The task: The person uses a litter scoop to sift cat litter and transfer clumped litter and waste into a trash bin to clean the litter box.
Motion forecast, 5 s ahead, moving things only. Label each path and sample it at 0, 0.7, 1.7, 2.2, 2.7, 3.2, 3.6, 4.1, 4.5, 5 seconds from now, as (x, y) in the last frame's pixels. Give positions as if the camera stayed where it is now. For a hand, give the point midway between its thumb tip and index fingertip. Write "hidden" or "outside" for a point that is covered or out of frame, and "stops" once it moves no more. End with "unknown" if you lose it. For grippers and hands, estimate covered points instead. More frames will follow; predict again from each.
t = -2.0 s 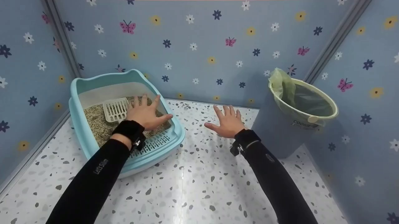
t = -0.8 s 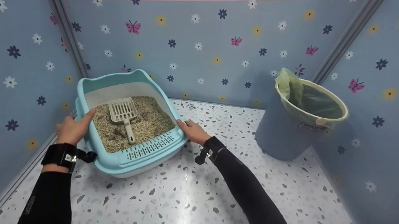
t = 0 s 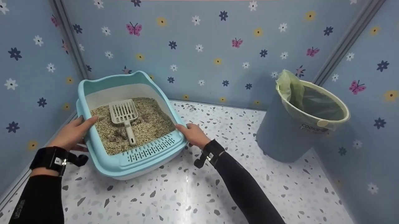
light blue litter box: (133, 125) (139, 126) (158, 127) (163, 128) (163, 128) (168, 129) (174, 131) (178, 133) stops
left hand: (88, 112) (96, 110) (118, 107) (125, 106) (124, 107) (131, 106) (139, 106) (144, 107) (145, 110) (143, 119)
right hand: (174, 127) (181, 133) (197, 141) (200, 137) (196, 123) (201, 128) (207, 133) (212, 136) (214, 137) (216, 134)

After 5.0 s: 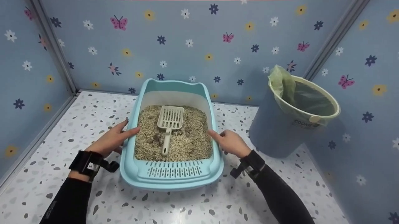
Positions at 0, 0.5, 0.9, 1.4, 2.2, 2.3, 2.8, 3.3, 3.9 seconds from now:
beige slotted litter scoop: (170, 121) (170, 121) (170, 120) (170, 119) (172, 116) (173, 116) (192, 121) (203, 142) (199, 148)
right hand: (209, 132) (185, 131) (166, 141) (162, 142) (183, 121) (185, 119) (201, 113) (206, 122) (203, 135)

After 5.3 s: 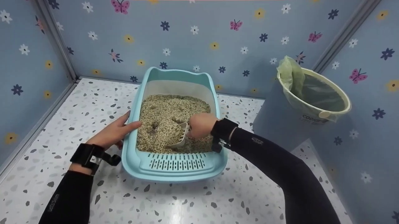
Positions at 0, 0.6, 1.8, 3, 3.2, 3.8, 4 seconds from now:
beige slotted litter scoop: (179, 135) (170, 133) (163, 130) (162, 130) (161, 129) stops
small round litter clump: (155, 125) (151, 121) (148, 118) stops
right hand: (188, 130) (179, 128) (170, 126) stops

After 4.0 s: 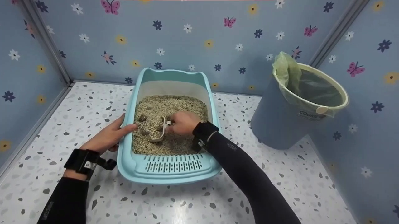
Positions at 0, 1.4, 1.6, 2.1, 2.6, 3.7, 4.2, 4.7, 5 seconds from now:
beige slotted litter scoop: (155, 129) (150, 129) (150, 130) (149, 133) (150, 134) (149, 129) (153, 119) (159, 108) (160, 108)
large brown litter clump: hidden hidden hidden hidden hidden (157, 127) (162, 118) (169, 111) (171, 110)
right hand: (166, 126) (166, 124) (166, 125) (166, 129) (163, 130) (165, 126) (167, 121) (173, 115) (176, 114)

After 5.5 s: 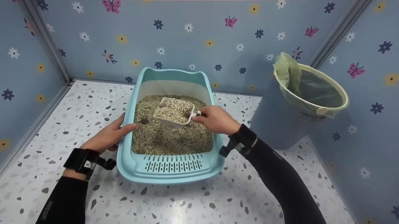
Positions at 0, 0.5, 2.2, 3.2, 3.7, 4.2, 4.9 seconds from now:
beige slotted litter scoop: (176, 112) (180, 112) (178, 114) (189, 122) (180, 124) (189, 122) (193, 121)
large brown litter clump: (187, 114) (190, 114) (188, 114) (198, 122) (185, 124) (194, 123) (196, 121)
oval brown litter clump: hidden hidden (168, 111) (177, 120) (169, 122) (184, 122) (171, 120)
right hand: (192, 118) (196, 117) (199, 120) (202, 123) (202, 125) (202, 124) (205, 123)

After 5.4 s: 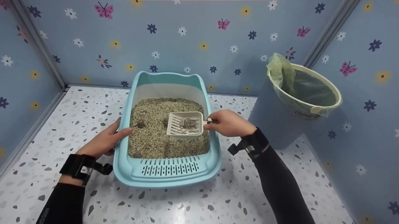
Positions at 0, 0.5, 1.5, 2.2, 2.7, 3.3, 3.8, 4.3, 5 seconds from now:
beige slotted litter scoop: (187, 124) (187, 119) (196, 110) (266, 65) (303, 68) (296, 78) (294, 70) (285, 60) (194, 121)
large brown litter clump: (190, 124) (190, 119) (199, 110) (268, 66) (306, 70) (285, 86) hidden hidden hidden
right hand: (202, 125) (204, 121) (216, 112) (279, 77) (314, 79) (309, 85) (313, 76) (303, 75) (207, 117)

